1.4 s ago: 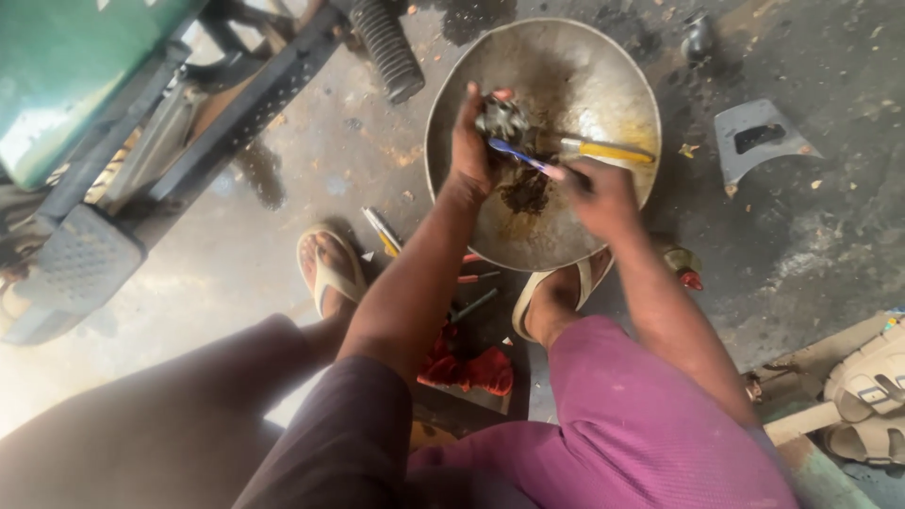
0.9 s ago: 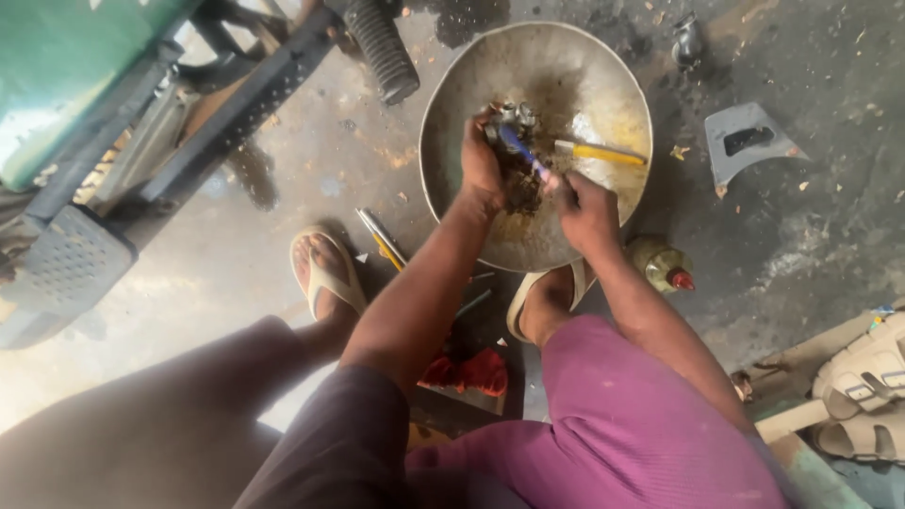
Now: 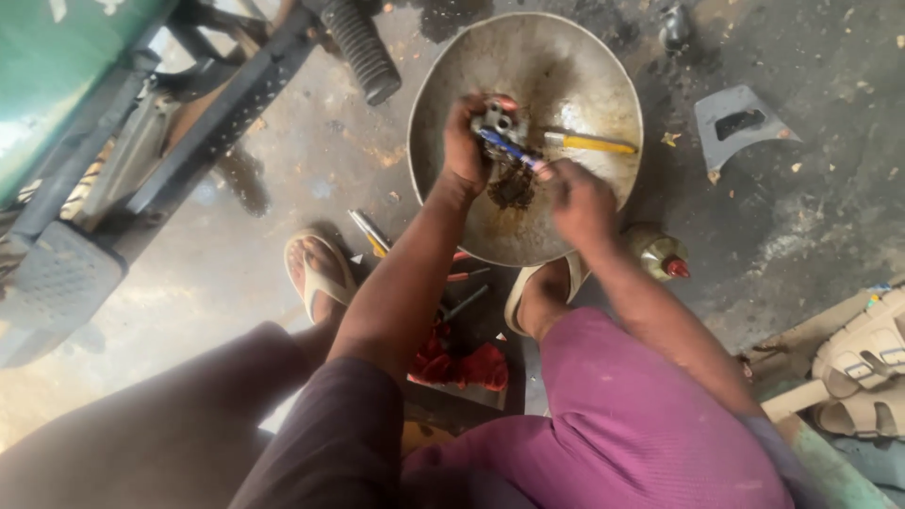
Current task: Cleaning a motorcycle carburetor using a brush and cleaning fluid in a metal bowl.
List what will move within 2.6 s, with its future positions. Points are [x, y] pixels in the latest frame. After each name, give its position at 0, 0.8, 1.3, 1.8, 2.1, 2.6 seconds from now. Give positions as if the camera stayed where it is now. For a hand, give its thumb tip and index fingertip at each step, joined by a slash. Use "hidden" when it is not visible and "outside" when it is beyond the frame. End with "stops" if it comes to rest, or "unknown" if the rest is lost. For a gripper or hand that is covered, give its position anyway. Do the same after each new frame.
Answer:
metal carburetor: [498, 123] [477, 133] [490, 165] [490, 159] [491, 152] [477, 116]
blue and pink toothbrush: [525, 157] [532, 175] [536, 175] [556, 169] [538, 134] [544, 113]
left hand: [470, 95]/[502, 105] [457, 98]/[481, 109] [492, 128]/[502, 135] [480, 138]/[486, 137] [474, 126]/[483, 128] [473, 108]/[466, 100]
right hand: [553, 175]/[555, 172] [549, 181]/[549, 173] [568, 179]/[555, 166] [578, 174]/[573, 173] [572, 150]/[574, 137] [561, 126]/[566, 122]

